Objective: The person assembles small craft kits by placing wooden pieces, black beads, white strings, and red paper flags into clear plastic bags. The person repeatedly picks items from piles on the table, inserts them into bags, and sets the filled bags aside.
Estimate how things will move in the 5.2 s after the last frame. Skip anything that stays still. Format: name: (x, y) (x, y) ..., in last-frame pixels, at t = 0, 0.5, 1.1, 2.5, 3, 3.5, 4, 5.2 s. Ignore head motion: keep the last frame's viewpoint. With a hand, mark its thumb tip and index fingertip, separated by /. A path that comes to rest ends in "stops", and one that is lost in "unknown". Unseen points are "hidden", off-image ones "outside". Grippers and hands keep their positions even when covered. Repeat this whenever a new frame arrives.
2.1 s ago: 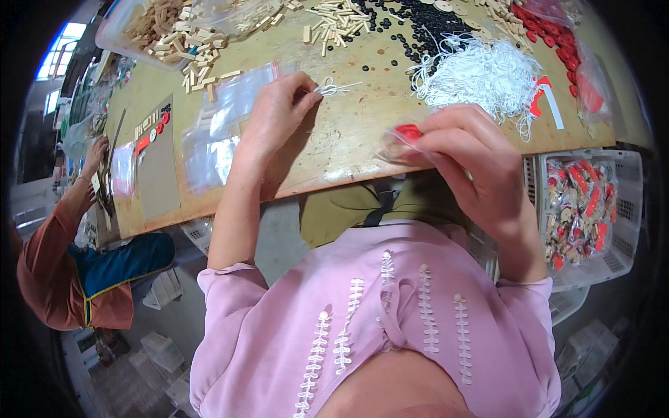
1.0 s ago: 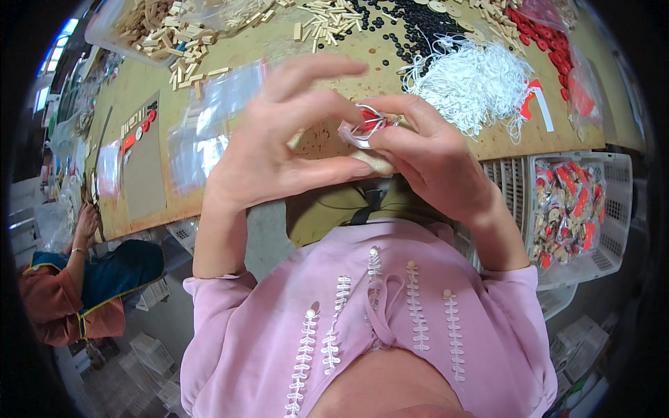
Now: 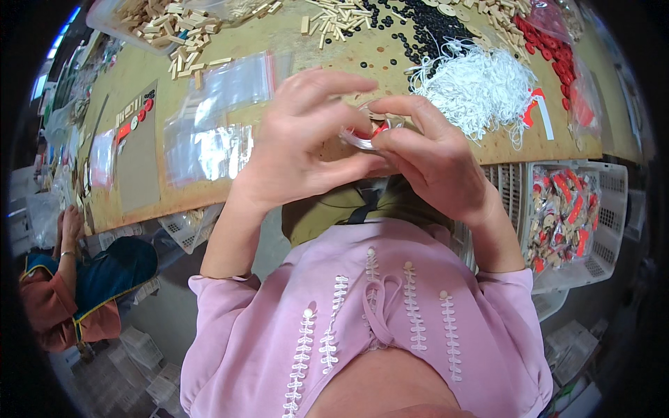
clear kit bag with red flag: (370, 132) (376, 133) (376, 135) (406, 167) (435, 198) (407, 166) (408, 161) (507, 173)
white string: (359, 140) (369, 129) (381, 118) hidden hidden (391, 168) (408, 139) hidden
left hand: (366, 156)/(371, 117) (363, 119)/(366, 111) (344, 112)/(356, 108) (387, 145)/(389, 142) (425, 167)/(419, 162) (402, 126)/(391, 135) (393, 137)/(389, 139) (367, 173)/(365, 172)
right hand: (388, 146)/(381, 138) (399, 120)/(396, 109) (403, 116)/(398, 103) (421, 151)/(419, 146) (464, 165)/(456, 164) (421, 148)/(410, 132) (425, 137)/(412, 132) (534, 176)/(532, 165)

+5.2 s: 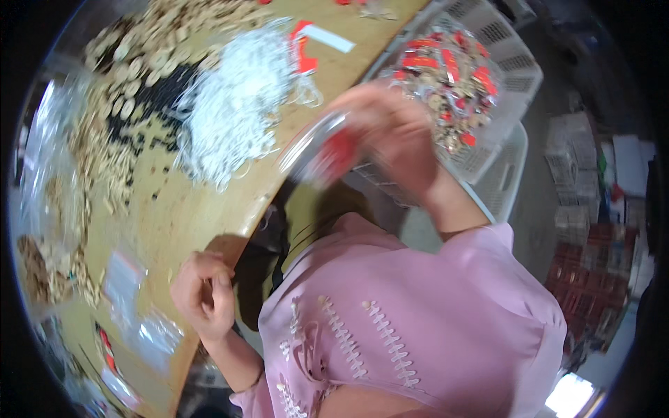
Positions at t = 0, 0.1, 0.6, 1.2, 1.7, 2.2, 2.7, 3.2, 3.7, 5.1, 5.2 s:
clear kit bag with red flag: (324, 152) (415, 78) hidden hidden hidden hidden hidden hidden hidden hidden hidden
clear zip bag: hidden hidden hidden (147, 277) (189, 278) (192, 255) (204, 256) (166, 301) (152, 272) (166, 279) (165, 279)
long wooden stick: hidden hidden hidden hidden hidden hidden hidden hidden (110, 256) (98, 270) (94, 274)
left hand: (227, 270)/(225, 272) (221, 267)/(220, 267) (137, 263)/(131, 272) (140, 285)/(137, 284) (169, 284)/(161, 289) (187, 271)/(182, 270) (215, 279)/(207, 282) (146, 310)/(140, 299) (101, 269)/(97, 271) (95, 281)/(94, 278) (93, 282)/(92, 280)
right hand: (356, 120)/(344, 113) (439, 74)/(430, 58) (276, 147)/(264, 147) (176, 239)/(172, 240) (187, 260)/(192, 261) (195, 250)/(202, 250) (194, 228)/(205, 239) (172, 285)/(158, 293) (143, 250)/(133, 257) (148, 251)/(143, 250) (149, 252)/(143, 250)

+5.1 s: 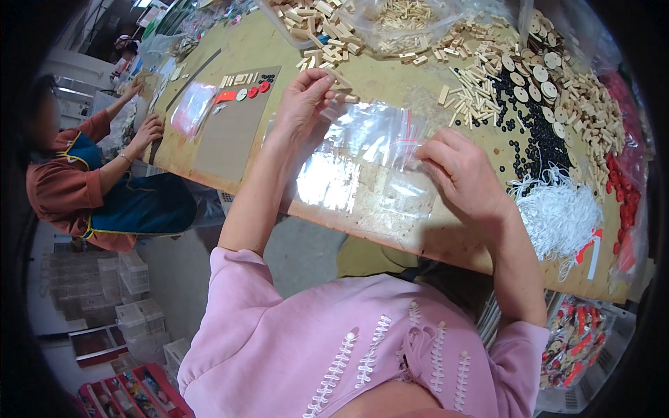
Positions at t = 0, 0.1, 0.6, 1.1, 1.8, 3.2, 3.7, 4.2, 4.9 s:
clear zip bag: (403, 188) (403, 187) (402, 161) (395, 150) hidden (408, 199) (405, 192) (409, 193) (404, 188)
long wooden stick: (339, 78) (332, 73) (400, 77) hidden hidden hidden hidden hidden hidden
small wooden peg: hidden hidden hidden hidden hidden hidden (266, 56) (281, 41) (273, 35)
left hand: (328, 77)/(328, 74) (326, 75)/(326, 72) (401, 83)/(400, 76) (517, 105)/(506, 104) (554, 121)/(549, 124) (344, 70)/(353, 69) (272, 60)/(277, 63) (279, 45)/(279, 44) (287, 61)/(290, 59)
right hand: (426, 163)/(425, 156) (425, 164)/(425, 156) (409, 172)/(404, 166) (400, 174)/(400, 171) (392, 177)/(394, 175) (428, 175)/(424, 173) (430, 170)/(426, 167) (436, 175)/(431, 170) (424, 167)/(422, 160)

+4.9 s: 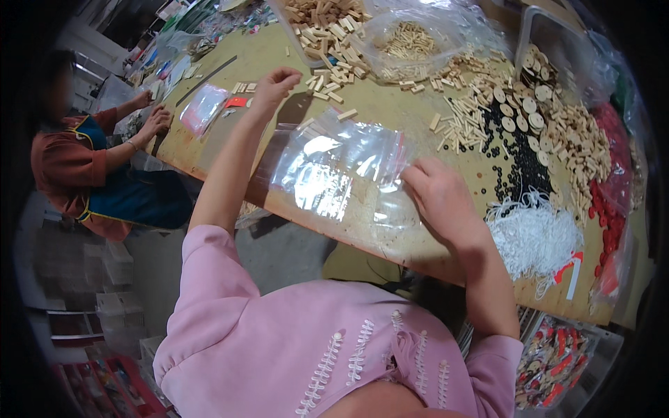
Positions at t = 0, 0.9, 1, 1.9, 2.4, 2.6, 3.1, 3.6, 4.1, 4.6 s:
clear zip bag: (391, 203) (413, 184) (411, 183) (418, 176) (410, 166) (405, 175) (393, 193) (405, 190) (425, 176) (426, 175)
flat wooden blocks: hidden (356, 93) (384, 104) (402, 80) (416, 149) (409, 186) (411, 194) (414, 201) (427, 180) (427, 180)
bunch of thin wooden dowels: hidden hidden hidden hidden hidden hidden (474, 135) (454, 126) (426, 126) (420, 124)
left hand: (297, 78)/(300, 75) (357, 103)/(358, 98) (378, 111)/(380, 101) (402, 86)/(400, 77) (413, 132)/(416, 120) (416, 104)/(420, 98) (470, 138)/(470, 126) (465, 121)/(458, 119) (430, 129)/(436, 128) (428, 134)/(439, 126)
right hand: (410, 185)/(409, 179) (425, 162)/(422, 158) (421, 166)/(419, 161) (424, 162)/(423, 159) (424, 163)/(422, 157) (415, 174)/(412, 169) (401, 187)/(401, 183) (415, 173)/(409, 169) (435, 161)/(434, 157) (436, 163)/(434, 158)

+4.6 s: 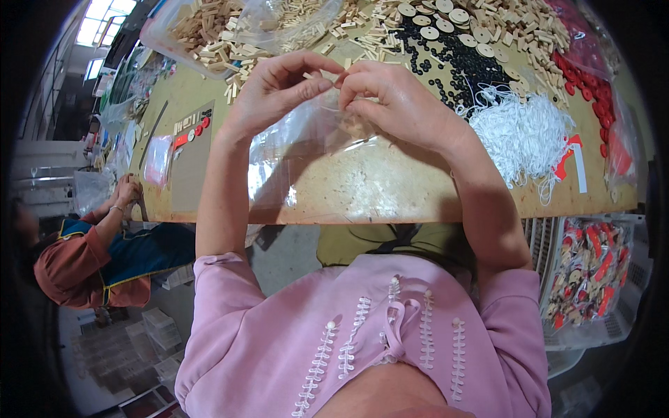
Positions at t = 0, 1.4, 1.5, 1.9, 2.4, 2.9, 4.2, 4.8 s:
clear zip bag: (349, 123) (343, 128) (341, 129) (387, 198) (408, 195) stops
flat wooden blocks: (353, 127) (353, 150) (353, 151) (392, 216) (415, 215) stops
bunch of thin wooden dowels: (314, 78) (345, 130) (345, 132) (385, 204) (413, 198) stops
handful of black beads: hidden hidden hidden hidden hidden (458, 68) (427, 104) (428, 104)
left hand: (325, 83)/(337, 69) (346, 162)/(356, 125) (345, 162)/(356, 128) (347, 121)/(354, 112) (467, 64)/(464, 47) (468, 75)/(468, 67) (419, 80)/(444, 89) (421, 87)/(445, 90)
right hand: (353, 106)/(350, 102) (350, 95)/(342, 93) (356, 101)/(348, 98) (410, 180)/(402, 176) (418, 167)/(413, 162) (420, 167)/(416, 163) (424, 167)/(423, 163) (426, 168)/(424, 162)

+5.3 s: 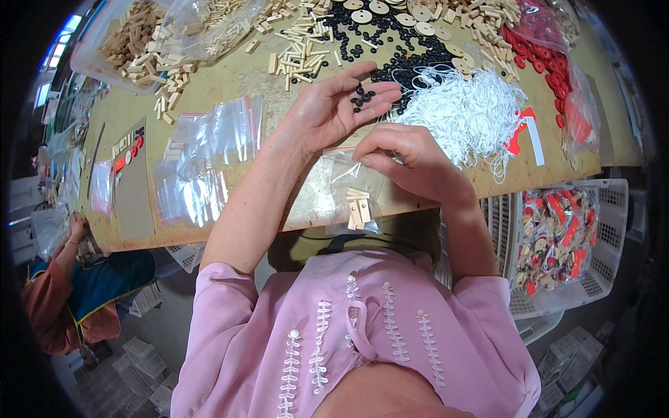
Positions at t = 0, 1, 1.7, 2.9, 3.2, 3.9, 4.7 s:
clear zip bag: (352, 192) (353, 192) (350, 181) (336, 122) (365, 130) (410, 124) (477, 188)
handful of black beads: (362, 98) (361, 93) (332, 68) hidden hidden hidden hidden
round wooden disc: hidden hidden hidden hidden (363, 16) (427, 91) (479, 189)
left hand: (356, 77)/(377, 72) (355, 78)/(381, 73) (311, 45)/(353, 39) (259, 10)/(328, 8) (356, 21)/(358, 15) (416, 86)/(416, 75) (465, 20)/(485, 14)
right hand: (365, 161)/(361, 156) (364, 160)/(362, 154) (365, 149)/(360, 146) (349, 115)/(344, 104) (383, 140)/(381, 133) (423, 123)/(423, 119) (486, 207)/(496, 203)

